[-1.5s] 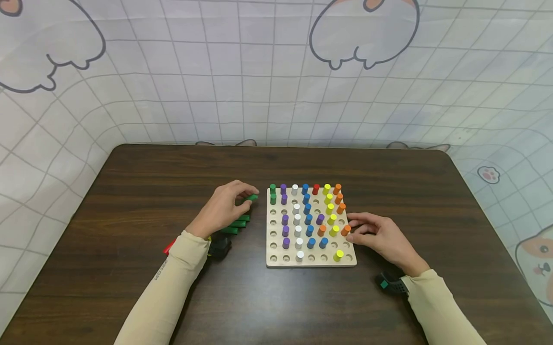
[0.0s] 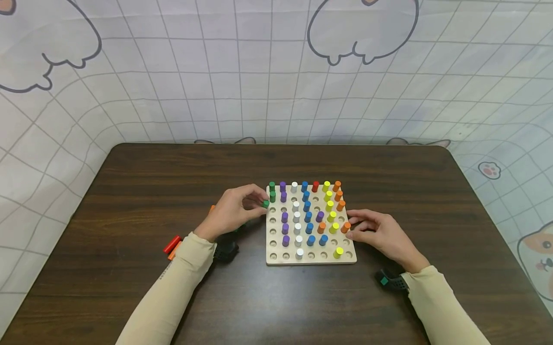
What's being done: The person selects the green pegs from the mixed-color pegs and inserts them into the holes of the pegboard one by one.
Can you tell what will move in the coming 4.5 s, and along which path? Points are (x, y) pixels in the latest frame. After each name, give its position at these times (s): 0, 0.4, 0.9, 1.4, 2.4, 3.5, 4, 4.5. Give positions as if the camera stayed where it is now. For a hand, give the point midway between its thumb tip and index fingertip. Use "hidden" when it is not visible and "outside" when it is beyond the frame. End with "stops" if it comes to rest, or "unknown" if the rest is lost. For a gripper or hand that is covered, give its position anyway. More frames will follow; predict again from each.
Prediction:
left hand: (267, 206) (271, 204) (275, 205) (276, 204) (273, 205) (272, 204) (264, 199) (250, 203)

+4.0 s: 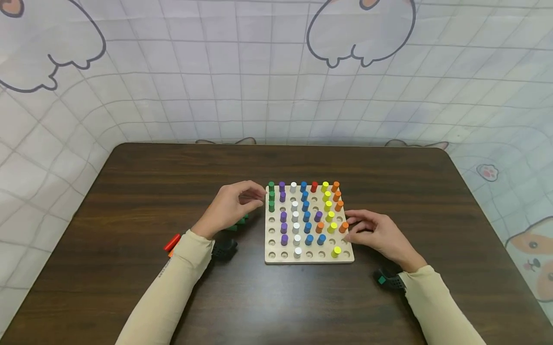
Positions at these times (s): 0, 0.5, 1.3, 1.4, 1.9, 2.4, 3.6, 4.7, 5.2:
green peg: (243, 217) (243, 217) (243, 217) (243, 217) (241, 214) (243, 213) (247, 209) (251, 204) (253, 203)
yellow peg: hidden (207, 238) (207, 238) (207, 238) (207, 238) (207, 238) (207, 238) (222, 245) (230, 248)
left hand: (264, 199) (249, 202) (247, 208) (248, 208) (248, 208) (249, 209) (253, 207) (256, 204) (257, 204)

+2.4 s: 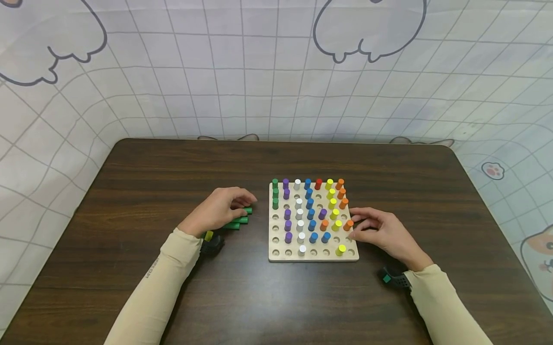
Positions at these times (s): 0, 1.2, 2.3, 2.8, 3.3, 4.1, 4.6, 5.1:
green peg: (246, 211) (250, 207) (255, 202) (257, 201) (261, 204) (270, 209) (275, 213) (277, 215)
yellow peg: (208, 237) (208, 237) (226, 243) (234, 246) (243, 247) (257, 250) (264, 251) (263, 251)
left hand: (252, 207) (256, 204) (259, 201) (261, 202) (264, 206) (274, 212) (278, 214) (279, 215)

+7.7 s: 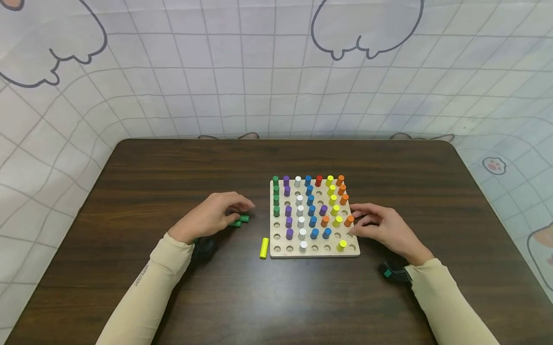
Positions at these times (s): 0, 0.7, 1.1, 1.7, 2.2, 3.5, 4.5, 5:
green peg: (242, 218) (246, 217) (246, 217) (248, 219) (248, 220) (255, 213) (260, 214) (265, 217)
left hand: (247, 211) (251, 213) (253, 216) (255, 217) (254, 218) (258, 212) (261, 215) (267, 217)

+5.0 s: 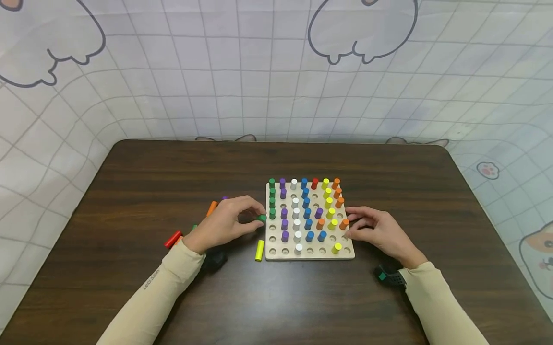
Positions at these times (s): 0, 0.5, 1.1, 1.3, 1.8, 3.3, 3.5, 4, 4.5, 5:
green peg: (261, 218) (271, 216) (276, 218) (276, 219) (275, 223) stops
left hand: (263, 219) (272, 219) (277, 220) (277, 222) (277, 224) (273, 222) (272, 221) (262, 212) (248, 213) (243, 219)

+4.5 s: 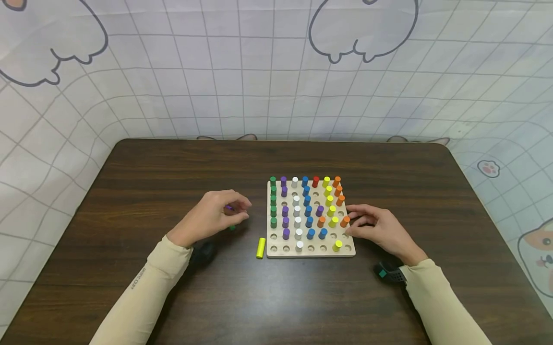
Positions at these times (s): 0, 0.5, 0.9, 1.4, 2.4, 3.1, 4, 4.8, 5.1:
green peg: (232, 225) (227, 217) (228, 219) (233, 219) (239, 224) (240, 225) (244, 223) (247, 220) (249, 220)
left hand: (249, 211) (244, 217) (242, 219) (240, 217) (246, 221) (248, 224) (249, 224) (251, 221) (253, 221)

